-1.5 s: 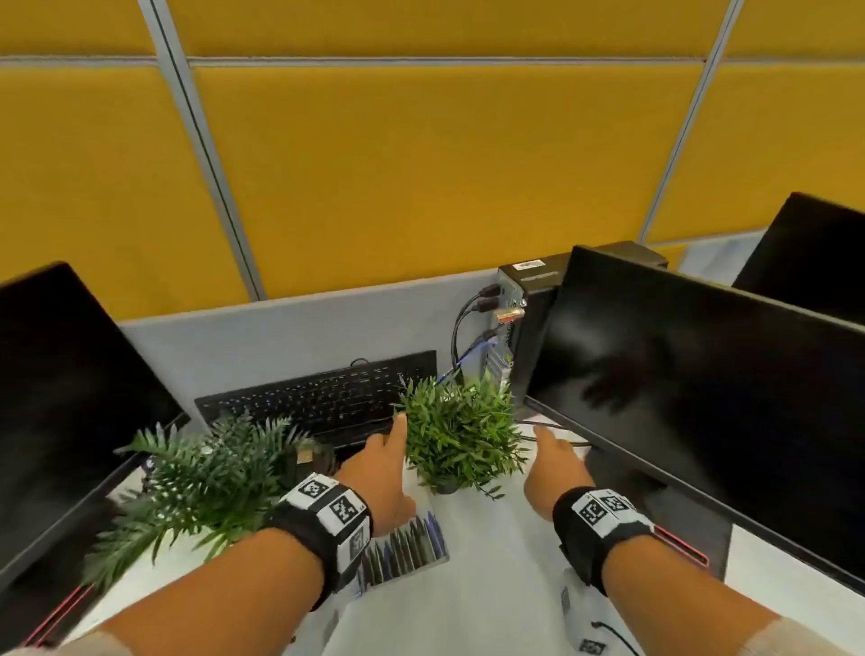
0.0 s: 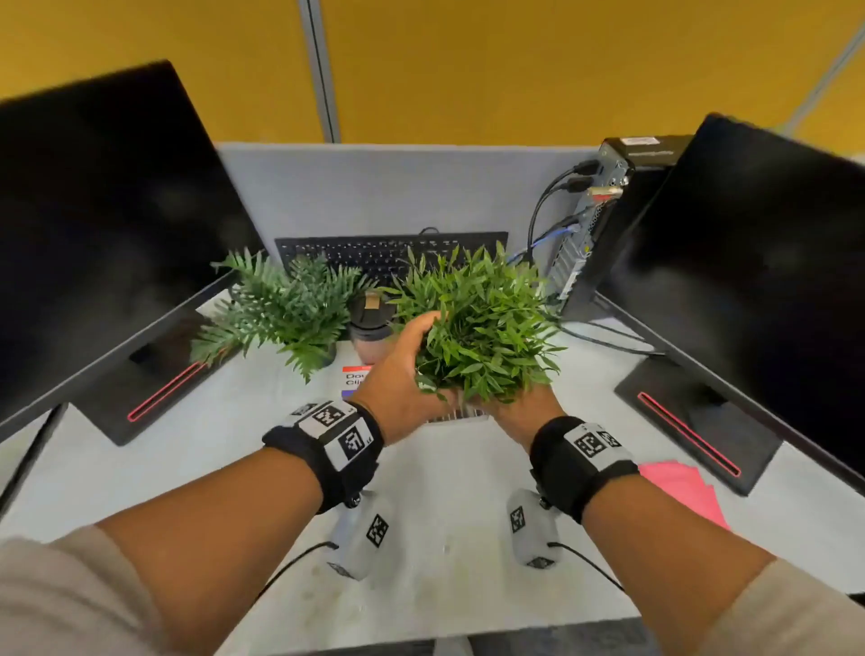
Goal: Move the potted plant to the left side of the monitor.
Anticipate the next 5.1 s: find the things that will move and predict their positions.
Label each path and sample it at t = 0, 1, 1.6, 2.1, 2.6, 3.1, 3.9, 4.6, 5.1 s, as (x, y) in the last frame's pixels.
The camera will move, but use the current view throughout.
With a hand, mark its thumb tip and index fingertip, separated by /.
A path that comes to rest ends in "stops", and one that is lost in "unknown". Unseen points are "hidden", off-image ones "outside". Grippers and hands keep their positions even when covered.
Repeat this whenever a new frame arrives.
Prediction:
bushy light green potted plant: (476, 325) (11, 513) (25, 464) (7, 477) stops
dark green potted fern: (286, 311) (286, 311) (286, 311) (286, 311) (286, 311) (293, 307) (175, 372) stops
left hand: (465, 399)/(445, 319) outside (4, 555)/outside (12, 547)/(27, 473) (288, 398)/(281, 390) (280, 313)/(290, 329) (153, 406)/(178, 408) (173, 399)/(191, 397) (338, 377)/(340, 368)
right hand: (460, 389)/(485, 384) outside/(38, 534) (19, 550)/(51, 493) (199, 474)/(186, 456) (319, 397)/(323, 377) (313, 369)/(330, 351) (196, 421)/(193, 426) (234, 423)/(235, 399) (387, 342)/(399, 319)

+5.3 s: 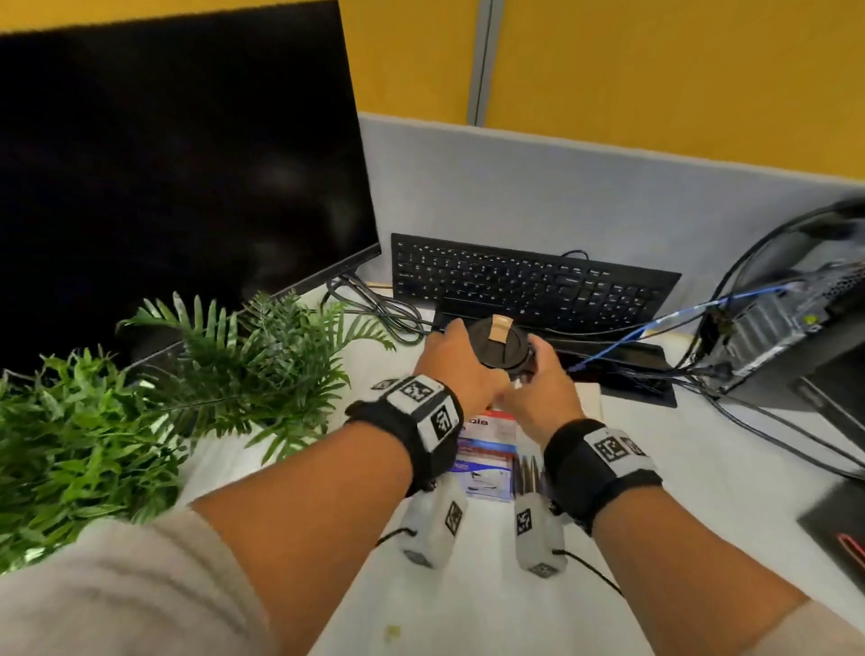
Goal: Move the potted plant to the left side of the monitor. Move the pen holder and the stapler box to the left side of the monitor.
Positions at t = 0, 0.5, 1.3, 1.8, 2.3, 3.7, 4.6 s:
travel cup with black lid: (499, 352) (483, 339) outside outside outside hidden (8, 595)
flat case with pen pictures: (574, 406) (574, 406) (574, 406) (574, 406) (574, 406) (560, 440) (585, 443)
left hand: (502, 379)/(480, 349) (492, 369)/(469, 325) outside outside outside (566, 526)/(556, 538) (589, 472)/(564, 470)
right hand: (489, 390)/(514, 343) (470, 382)/(490, 325) outside outside outside (598, 481)/(616, 478) (598, 464)/(620, 466)

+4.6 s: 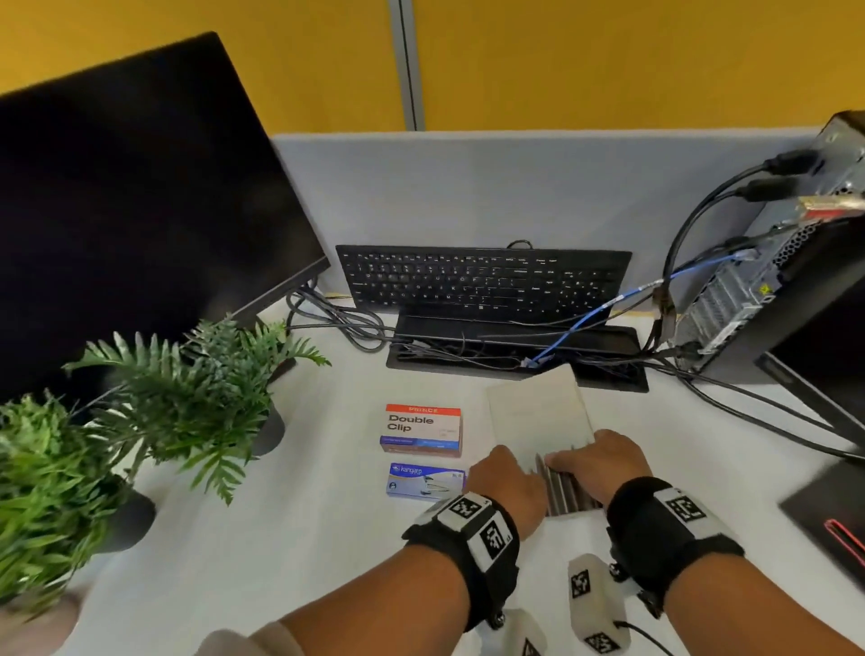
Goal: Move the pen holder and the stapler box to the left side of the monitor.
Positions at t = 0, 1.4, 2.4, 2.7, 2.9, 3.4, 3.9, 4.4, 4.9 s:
flat case with pen pictures: (547, 436) (479, 458) (187, 606) (165, 622) (143, 607) stops
red and white Double Clip box: (422, 429) (422, 429) (422, 429) (422, 429) (422, 429) (422, 429) (420, 427) (413, 422) (199, 585)
left hand: (530, 470)/(513, 467) (394, 487)/(391, 472) outside outside outside (273, 605)/(270, 624) (384, 430)/(375, 429) (370, 430)/(367, 422) (144, 618)/(174, 590)
right hand: (546, 459)/(571, 459) (459, 470)/(451, 435) outside outside outside (386, 503)/(374, 503) (446, 450)/(450, 404) (429, 449)/(434, 406) (204, 638)/(228, 573)

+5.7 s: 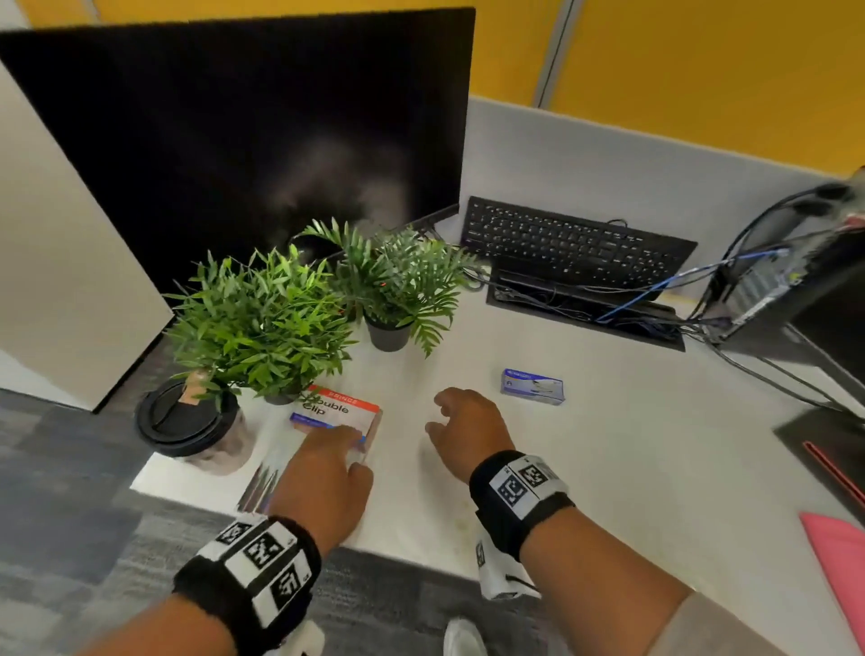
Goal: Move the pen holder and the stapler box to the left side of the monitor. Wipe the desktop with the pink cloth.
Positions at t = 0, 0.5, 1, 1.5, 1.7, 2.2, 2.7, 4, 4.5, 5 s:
small blue stapler box: (532, 387) (532, 386) (510, 383) (308, 465) (283, 483) (282, 495) hidden hidden hidden hidden
pink cloth: (838, 561) (838, 561) (838, 561) (838, 561) (838, 561) (838, 561) (838, 561) (820, 548) (853, 501) (823, 492)
left hand: (359, 462)/(362, 431) (448, 429)/(435, 410) (368, 440)/(359, 435) (282, 560)/(281, 516) (270, 581)/(282, 515) (371, 550)/(370, 521) (797, 558)/(776, 523) outside outside (772, 454)/(765, 446)
right hand: (431, 420)/(436, 395) (560, 399)/(549, 389) (538, 398)/(530, 388) (336, 486)/(336, 465) (312, 497)/(315, 481) (421, 488)/(424, 458) (864, 576)/(854, 566) outside outside outside

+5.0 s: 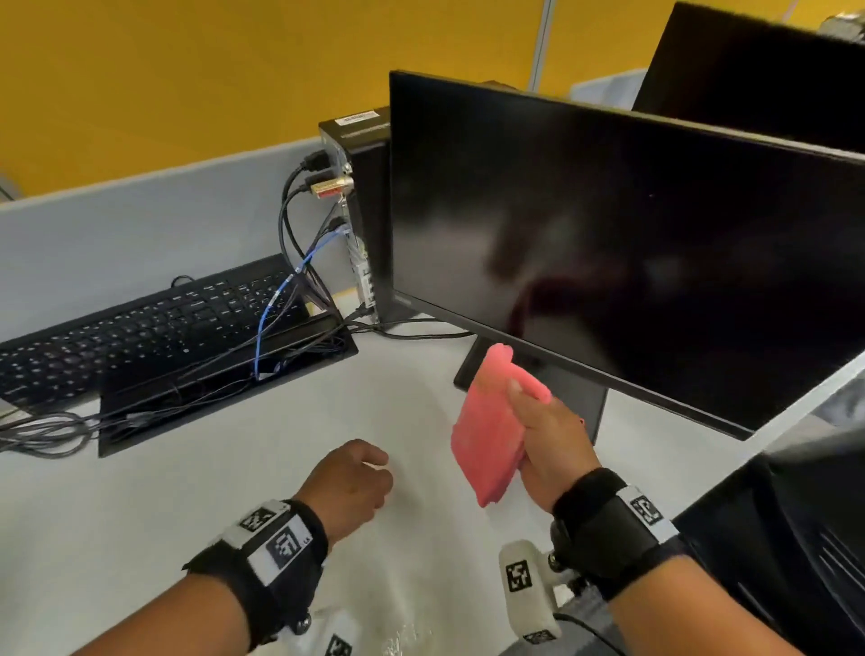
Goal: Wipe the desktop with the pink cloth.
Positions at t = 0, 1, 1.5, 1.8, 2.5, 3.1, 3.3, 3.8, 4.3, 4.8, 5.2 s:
pink cloth: (493, 423) (401, 438) (395, 456) (411, 536) (350, 520) (346, 376) (264, 452) (367, 368) (261, 499) (328, 396) (211, 566)
left hand: (384, 476)/(389, 460) (295, 485)/(301, 450) (290, 489)/(299, 451) (284, 489)/(299, 450) (246, 499)/(261, 457) (192, 530)/(219, 470) (182, 534)/(217, 481) (162, 567)/(195, 495) (156, 564)/(195, 509) (122, 583)/(140, 524) (107, 600)/(107, 526)
right hand: (506, 386)/(490, 374) (388, 505)/(372, 428) (398, 498)/(377, 478) (414, 524)/(405, 531) (343, 546)/(323, 522) (303, 399)/(307, 377) (249, 485)/(232, 458) (309, 366)/(322, 380) (231, 554)/(223, 536) (291, 387)/(286, 399) (189, 614)/(165, 594)

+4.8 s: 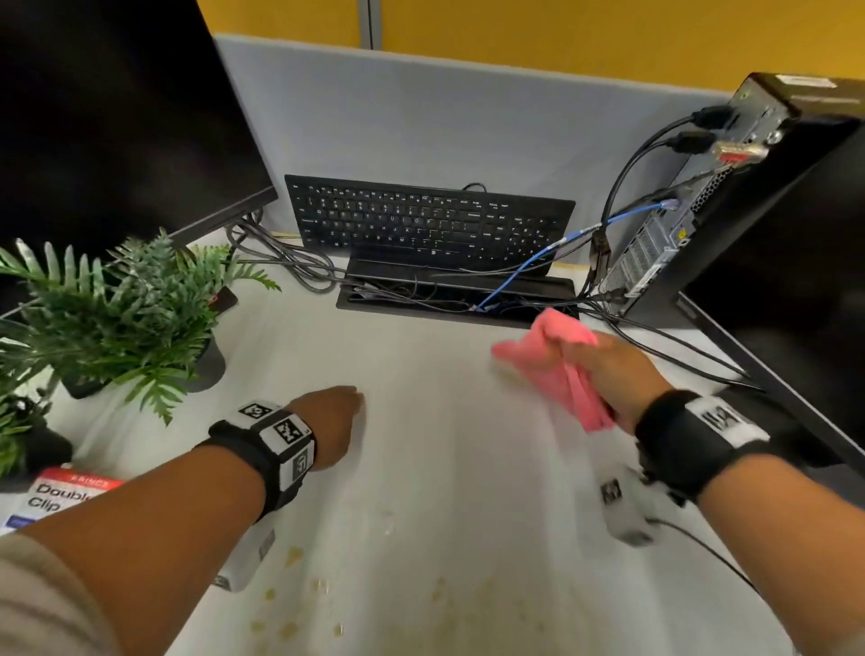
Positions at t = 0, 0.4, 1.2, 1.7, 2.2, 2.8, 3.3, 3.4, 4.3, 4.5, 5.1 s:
pink cloth: (560, 365) (384, 450) (398, 351) (409, 528) (349, 348) (386, 420) (282, 438) (263, 493) (214, 571) outside (308, 566)
left hand: (339, 422)/(360, 382) (328, 429)/(342, 369) (308, 421)/(312, 368) (303, 463)/(319, 438) (284, 454)/(305, 439) (253, 427)/(272, 409) (253, 429)/(256, 416) (256, 441)/(265, 428) (233, 457)/(255, 434) (239, 476)/(260, 442) (227, 478)/(253, 452)
right hand: (562, 342)/(545, 349) (379, 483)/(360, 451) (366, 363)/(367, 342) (401, 526)/(393, 548) (315, 366)/(316, 339) (376, 398)/(373, 417) (245, 481)/(246, 477) (244, 540)/(244, 533) (171, 625)/(182, 618) outside (279, 617)/(283, 576)

